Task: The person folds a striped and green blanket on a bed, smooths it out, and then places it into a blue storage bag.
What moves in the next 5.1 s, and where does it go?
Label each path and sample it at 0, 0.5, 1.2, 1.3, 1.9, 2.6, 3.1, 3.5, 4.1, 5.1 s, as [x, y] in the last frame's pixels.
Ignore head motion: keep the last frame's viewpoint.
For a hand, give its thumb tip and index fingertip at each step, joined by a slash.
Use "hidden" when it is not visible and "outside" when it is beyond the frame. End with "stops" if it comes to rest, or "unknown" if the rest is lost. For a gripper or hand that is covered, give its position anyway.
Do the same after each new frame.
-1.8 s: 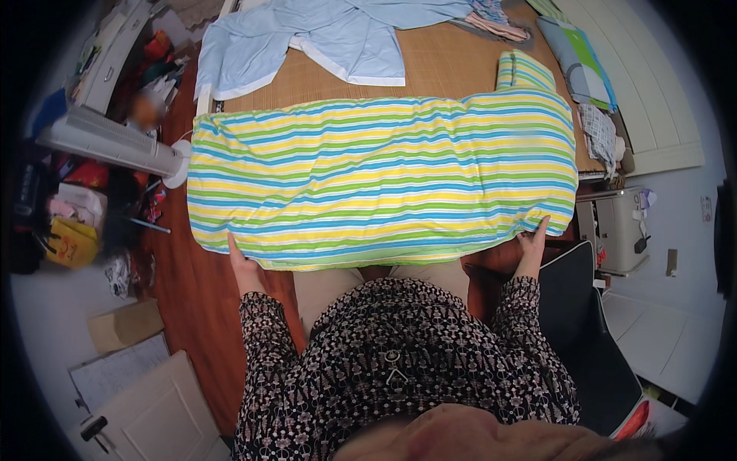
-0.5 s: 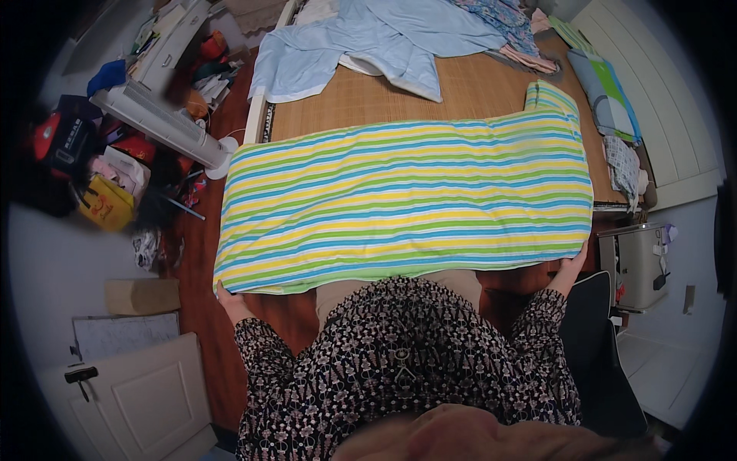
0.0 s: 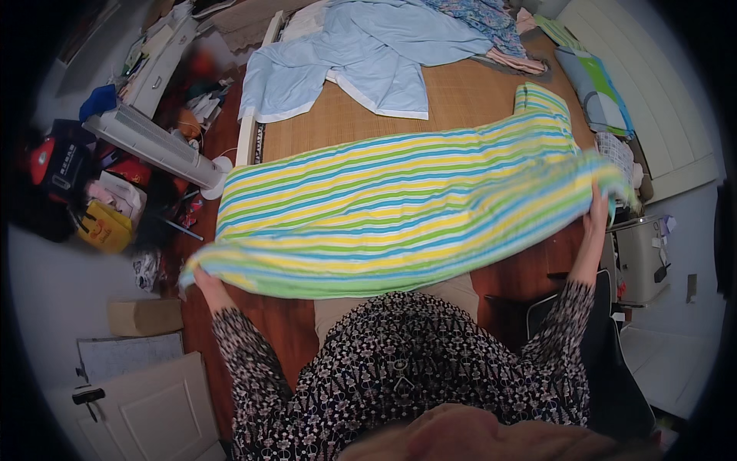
green, yellow and blue striped blanket: [397, 219] [385, 131] [409, 208] [410, 211] [424, 213] [388, 213] [388, 211] [386, 212] [384, 218] [372, 214]
left hand: [198, 253]/[208, 243] [106, 164]/[118, 151] [165, 248]/[169, 244] [165, 251]/[169, 249] [386, 247]/[385, 222] [423, 246]/[420, 219] [441, 223]/[422, 208] [434, 201]/[431, 206] [417, 209]/[411, 198] [449, 275]/[455, 258]
right hand: [593, 178]/[594, 171] [652, 86]/[648, 76] [598, 216]/[600, 210] [597, 221]/[598, 214] [585, 241]/[579, 232] [459, 269]/[451, 263] [462, 283]/[460, 272] [450, 291]/[457, 277] [445, 296]/[441, 285] [459, 223]/[465, 190]

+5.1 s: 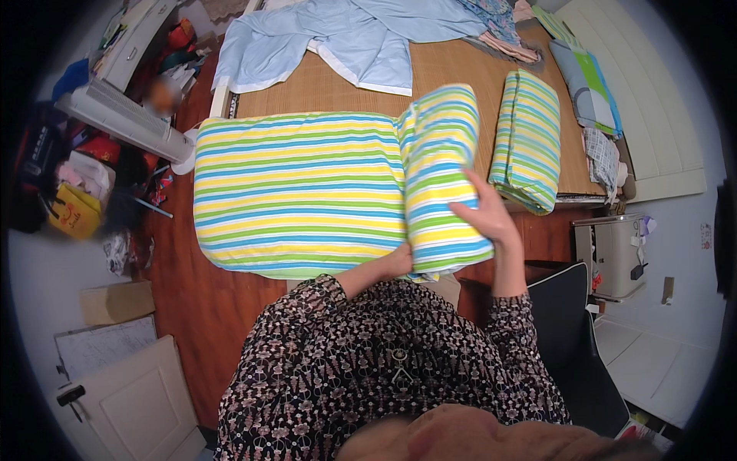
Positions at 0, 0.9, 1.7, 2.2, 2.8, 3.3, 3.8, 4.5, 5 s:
green, yellow and blue striped blanket: [357, 190] [327, 185] [328, 185] [322, 190] [324, 181] [394, 175] [350, 183] stops
left hand: [436, 257]/[442, 239] [352, 261]/[323, 228] [319, 263]/[311, 251] [336, 239]/[319, 208] [343, 188]/[315, 177] [411, 187]/[416, 185] [378, 277]/[383, 259] [271, 238]/[286, 229] [244, 213]/[251, 202]
right hand: [451, 206]/[458, 172] [391, 253]/[384, 229] [395, 265]/[380, 256] [413, 212]/[402, 217] [402, 169]/[396, 166] [468, 151]/[471, 139] [339, 201]/[349, 173] [344, 222]/[344, 213] [313, 240]/[310, 217]

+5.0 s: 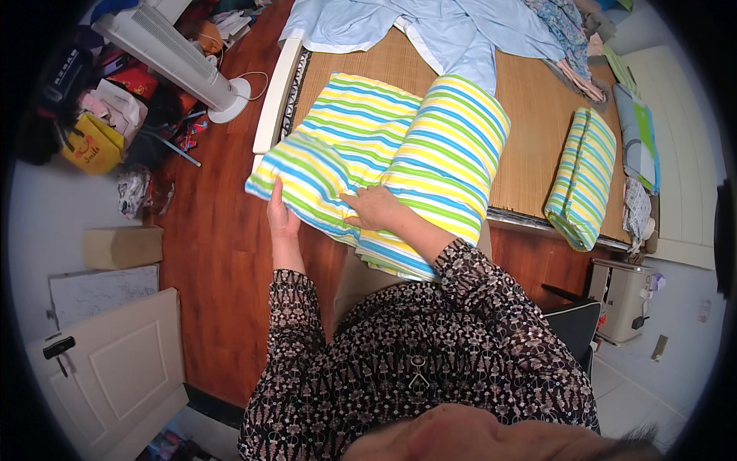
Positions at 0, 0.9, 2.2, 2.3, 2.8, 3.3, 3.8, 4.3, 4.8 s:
green, yellow and blue striped blanket: [401, 171] [448, 186] [453, 200] [448, 200] [439, 212] [425, 187] [421, 172] [416, 170] [366, 155]
left hand: [280, 179]/[288, 169] [387, 203]/[393, 172] [383, 118]/[370, 115] [414, 137]/[407, 122] [411, 212]/[421, 189] [403, 221]/[408, 206] [319, 225]/[361, 217] [358, 235]/[348, 219] [268, 166]/[280, 146]
right hand: [347, 220]/[348, 196] [431, 206]/[445, 215] [429, 233]/[441, 243] [428, 237]/[440, 245] [488, 230]/[494, 223] [449, 207]/[468, 185] [394, 214]/[401, 177] [450, 188]/[460, 178] [415, 206]/[420, 190]

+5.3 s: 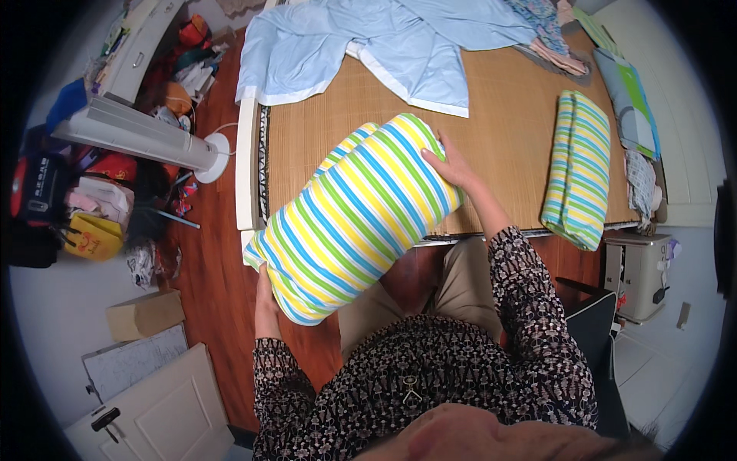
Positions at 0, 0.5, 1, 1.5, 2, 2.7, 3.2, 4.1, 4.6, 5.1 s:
green, yellow and blue striped blanket: [355, 217] [370, 236] [308, 276] [228, 297] [165, 369] [162, 359] [75, 272] [128, 66] outside outside
left hand: [264, 256]/[280, 255] [286, 276]/[306, 274] [205, 311]/[217, 296] [141, 398]/[131, 385] [170, 456]/[161, 451] [107, 403]/[94, 382] [77, 333]/[67, 304] unknown
right hand: [424, 152]/[444, 134] [434, 168]/[434, 174] [459, 219]/[446, 213] [371, 86]/[352, 89] [310, 173]/[274, 125] [244, 276]/[239, 265] [125, 123]/[132, 109] [163, 70]/[181, 64] outside outside

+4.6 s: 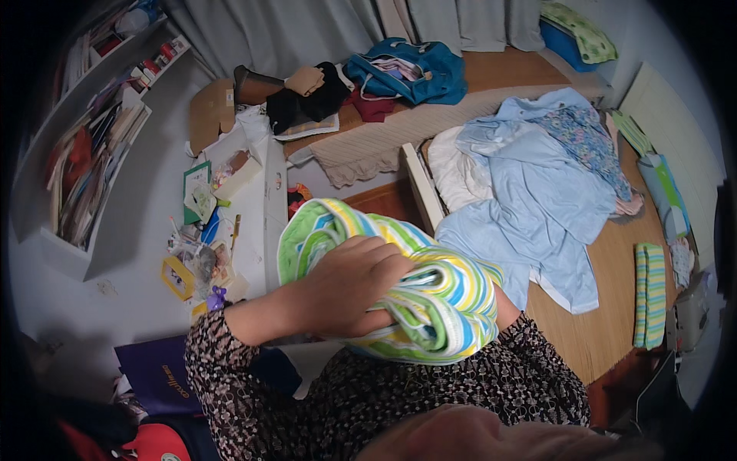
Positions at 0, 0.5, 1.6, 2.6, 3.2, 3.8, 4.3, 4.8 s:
green, yellow and blue striped blanket: [403, 286] [354, 200] [358, 73] [424, 92] [426, 89] [398, 55] [391, 49] [399, 72]
blue zippered storage bag: [408, 73] [408, 73] [408, 73] [409, 79] [403, 81] [388, 78] [391, 55] [397, 62]
left hand: [396, 313]/[408, 269] [319, 195]/[315, 171] [337, 68]/[340, 52] [371, 104]/[373, 100] [366, 102]/[368, 92] [375, 39]/[374, 39] [382, 16]/[382, 18] [378, 18]/[377, 17]
right hand: [447, 275]/[427, 259] [418, 238]/[398, 186] [380, 97]/[390, 83] [417, 103]/[437, 99] [428, 101]/[443, 96] [403, 63]/[417, 51] [398, 52]/[404, 44] [398, 57]/[408, 57]

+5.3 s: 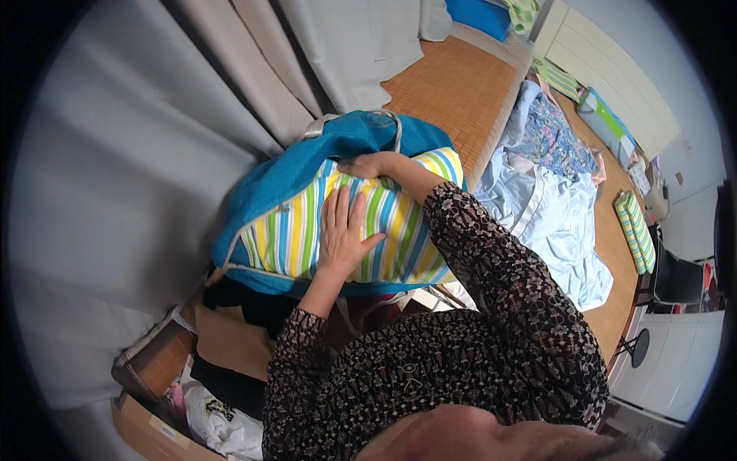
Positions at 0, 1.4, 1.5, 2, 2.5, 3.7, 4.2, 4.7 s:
green, yellow and blue striped blanket: [351, 221] [364, 220] [358, 225] [376, 223] [358, 184] [343, 185] [325, 204] [331, 208]
blue zippered storage bag: [334, 196] [354, 192] [354, 196] [352, 195] [360, 194] [373, 163] [336, 200] [361, 190]
left hand: [377, 232]/[359, 191] [335, 170]/[318, 155] [327, 172]/[312, 157] [425, 269]/[410, 229] [411, 183]/[400, 139] [425, 139]/[412, 119] [247, 219]/[207, 222] [227, 170]/[230, 168]
right hand: [334, 170]/[341, 164] [441, 244]/[445, 237] [434, 258]/[437, 246] [421, 228]/[419, 222] [482, 155]/[495, 165] [467, 150]/[481, 122] [359, 241]/[351, 215] [284, 211]/[265, 188]

